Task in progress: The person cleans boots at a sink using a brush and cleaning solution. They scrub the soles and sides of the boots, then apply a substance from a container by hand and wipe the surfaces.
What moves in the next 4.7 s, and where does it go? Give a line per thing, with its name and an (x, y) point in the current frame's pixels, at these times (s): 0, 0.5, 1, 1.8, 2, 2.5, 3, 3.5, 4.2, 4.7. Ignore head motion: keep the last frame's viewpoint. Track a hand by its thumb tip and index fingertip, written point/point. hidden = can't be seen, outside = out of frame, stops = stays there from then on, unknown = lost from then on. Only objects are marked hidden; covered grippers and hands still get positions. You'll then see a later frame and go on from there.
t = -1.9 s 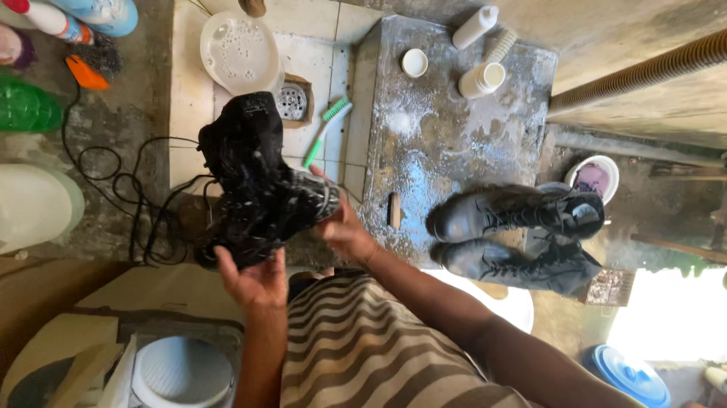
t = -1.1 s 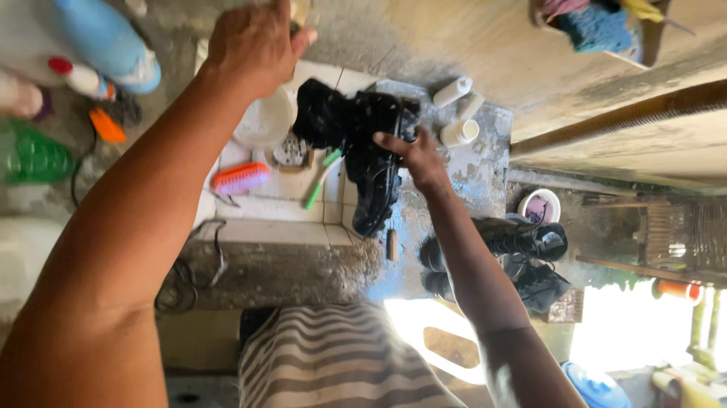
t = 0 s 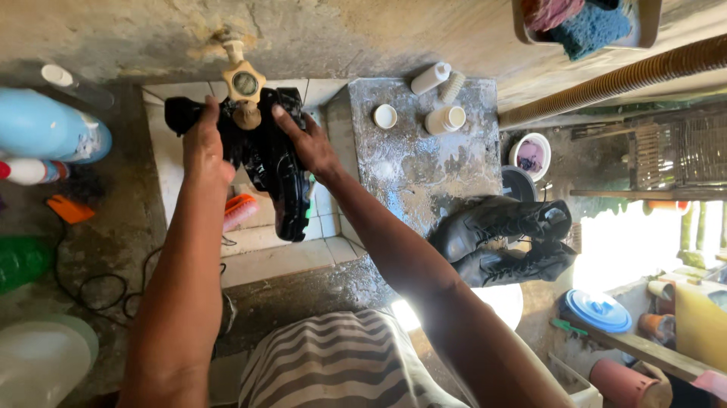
wet unlaced black boot: (268, 153) (276, 157) (271, 157) (275, 148) (268, 140) (257, 127) (267, 131) (269, 142) (254, 133) (284, 130)
left hand: (222, 107)/(231, 109) (238, 128)/(250, 122) (242, 101)/(258, 99) (242, 110)/(246, 115) (228, 100)/(234, 104) (228, 109)/(229, 107) (220, 96)/(226, 100) (218, 109)/(224, 106) (192, 101)/(191, 96) (247, 94)/(244, 86)
right hand: (283, 118)/(309, 121) (303, 115)/(290, 125) (273, 123)/(291, 125) (301, 170)/(318, 117) (287, 170)/(304, 107) (278, 152)/(292, 104) (302, 133)/(266, 147) (292, 148)/(277, 158) (283, 161)/(285, 152) (300, 145)/(284, 147)

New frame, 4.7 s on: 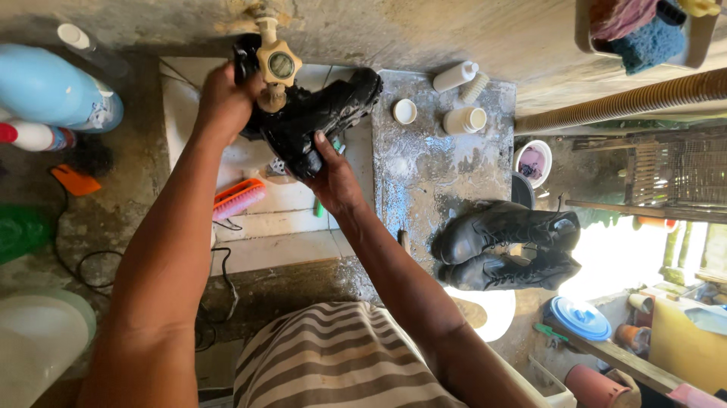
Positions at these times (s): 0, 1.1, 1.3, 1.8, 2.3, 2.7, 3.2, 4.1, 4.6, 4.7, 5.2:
wet unlaced black boot: (301, 117) (256, 104) (288, 124) (265, 129) (233, 115) (235, 121) (301, 148) (281, 104) (276, 102) (271, 100) (277, 102)
left hand: (266, 75)/(261, 66) (192, 71)/(184, 60) (232, 73)/(238, 82) (164, 66)/(180, 67) (158, 86)/(156, 89) (158, 103)/(162, 90) (234, 115)/(254, 132) (265, 110)/(262, 95) (263, 103)/(271, 88) (264, 100)/(268, 86) (271, 88)/(280, 80)
right hand: (317, 135)/(298, 135) (303, 101)/(274, 116) (334, 133)/(305, 145) (310, 161)/(296, 155) (270, 154)/(268, 140) (277, 164)/(272, 150) (317, 192)/(317, 158) (305, 118)/(309, 82) (301, 104)/(307, 61) (312, 102)/(308, 58) (325, 79)/(316, 63)

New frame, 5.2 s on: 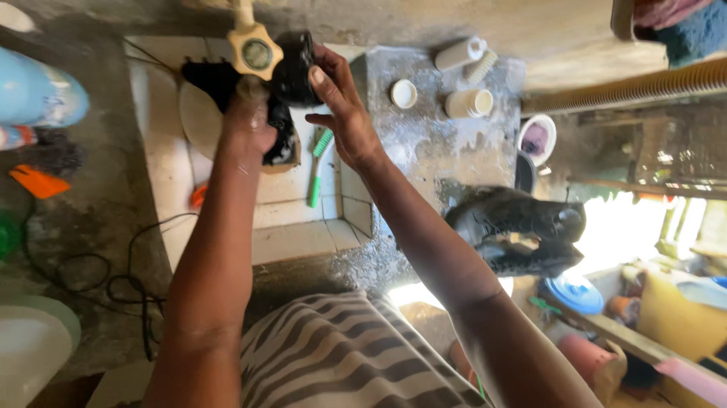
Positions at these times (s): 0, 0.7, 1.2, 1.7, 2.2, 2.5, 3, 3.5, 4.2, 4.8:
wet unlaced black boot: (276, 88) (296, 108) (304, 107) (307, 121) (324, 119) (330, 141) (384, 215) (336, 273) (282, 294) (297, 304)
green and white long-handled brush: (318, 165) (318, 165) (318, 165) (318, 165) (318, 165) (318, 165) (318, 165) (318, 165) (346, 180) (336, 279)
left hand: (270, 71)/(280, 62) (260, 77)/(258, 76) (254, 90)/(256, 79) (240, 69)/(234, 84) (276, 109)/(259, 95) (240, 144)/(241, 148) (300, 228)/(251, 200) (320, 272)/(314, 268) (252, 297)/(247, 298) (276, 297)/(263, 294)
right hand: (330, 68)/(320, 47) (354, 143)/(349, 94) (373, 159)/(368, 102) (396, 129)/(368, 125) (414, 111)/(375, 102) (424, 178)/(403, 116) (454, 251)/(438, 178) (402, 213)/(361, 207) (320, 187)/(340, 166) (326, 296)/(315, 261)

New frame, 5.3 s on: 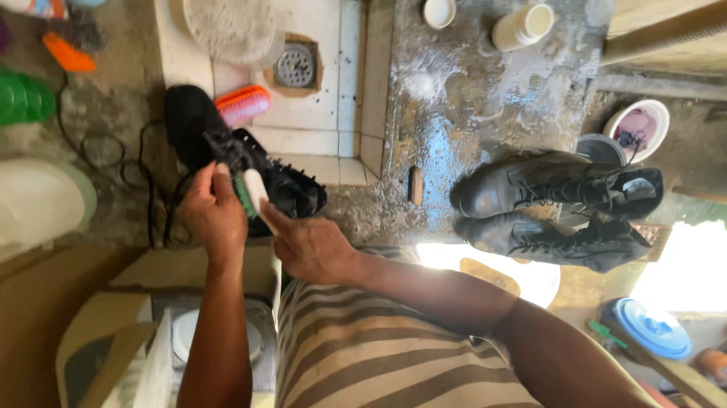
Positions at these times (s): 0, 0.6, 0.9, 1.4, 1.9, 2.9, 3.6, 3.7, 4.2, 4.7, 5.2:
wet unlaced black boot: (236, 159) (234, 170) (213, 159) (239, 171) (233, 187) (259, 191) (272, 177) (278, 188) (285, 187) (275, 179) (267, 113)
green and white long-handled brush: (254, 198) (237, 178) (228, 169) (281, 91) (257, 146) (302, 147) (287, 190) (300, 202) (314, 132) (307, 130) (339, 83)
left hand: (224, 166)/(220, 162) (203, 182)/(205, 171) (206, 173)/(204, 165) (209, 179)/(208, 169) (212, 194)/(207, 174) (249, 201)/(222, 179) (270, 173)/(247, 162) (270, 175)/(248, 161) (274, 177)/(249, 161) (265, 178)/(249, 165) (238, 119)/(244, 81)
right hand: (272, 223)/(262, 182) (236, 28)/outside (262, 197)/(252, 163) (280, 130)/(287, 93) (256, 192)/(265, 142) (285, 187)/(299, 140) (315, 206)/(300, 176) (313, 214)/(297, 183) (326, 173)/(314, 143) (332, 173)/(321, 144) (304, 109)/(284, 108)

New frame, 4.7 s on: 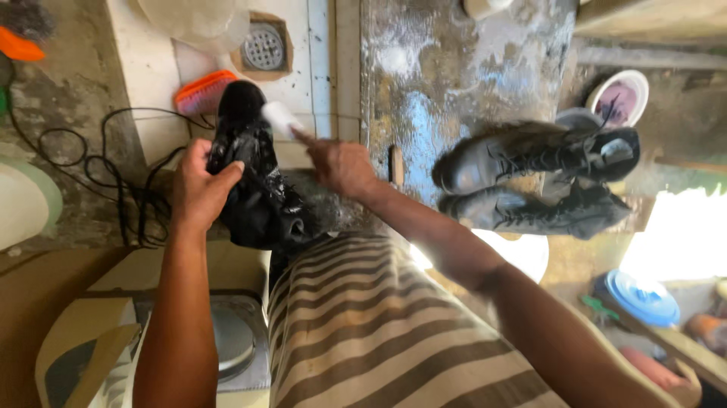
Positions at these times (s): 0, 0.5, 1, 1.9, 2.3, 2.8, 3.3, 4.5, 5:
wet unlaced black boot: (254, 170) (241, 101) (216, 38) outside outside outside (254, 22) (235, 181) (220, 190)
green and white long-handled brush: (286, 122) (284, 79) stops
left hand: (244, 168)/(227, 157) (208, 104)/(213, 68) outside outside outside outside (162, 15)/(214, 43) (234, 222)/(189, 190) (223, 234)/(178, 204)
right hand: (311, 163)/(299, 134) (278, 97)/(260, 99) (229, 31)/(262, 15) outside/(257, 2) outside outside outside (276, 80)/(288, 32) unknown

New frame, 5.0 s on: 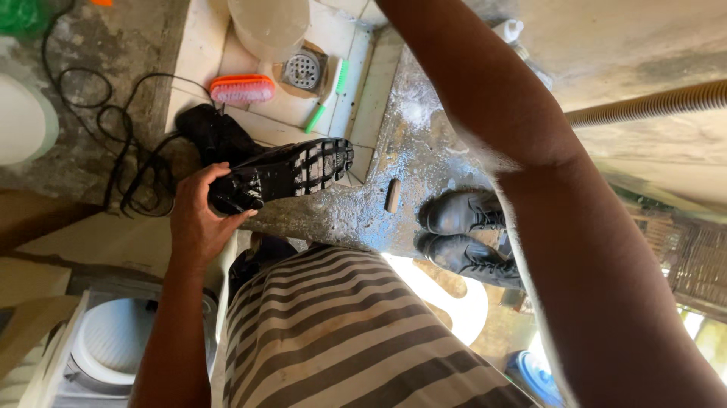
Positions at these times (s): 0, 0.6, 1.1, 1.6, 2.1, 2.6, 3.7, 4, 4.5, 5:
wet unlaced black boot: (267, 168) (275, 158) (302, 151) (259, 152) (265, 153) (271, 151) (239, 150) (255, 155) (242, 144) (259, 144)
orange scrub brush with pink bristles: (242, 90) (242, 90) (242, 90) (242, 90) (316, 96) (418, 102) (278, 162) (284, 125) (268, 125) (283, 114)
left hand: (252, 212)/(224, 168) (268, 202)/(247, 153) (294, 194)/(273, 148) (275, 194)/(244, 149) (279, 188)/(249, 149) (282, 185)/(251, 145) (284, 181)/(261, 147) (285, 186)/(252, 151) (281, 176)/(250, 143) (286, 184)/(260, 151)

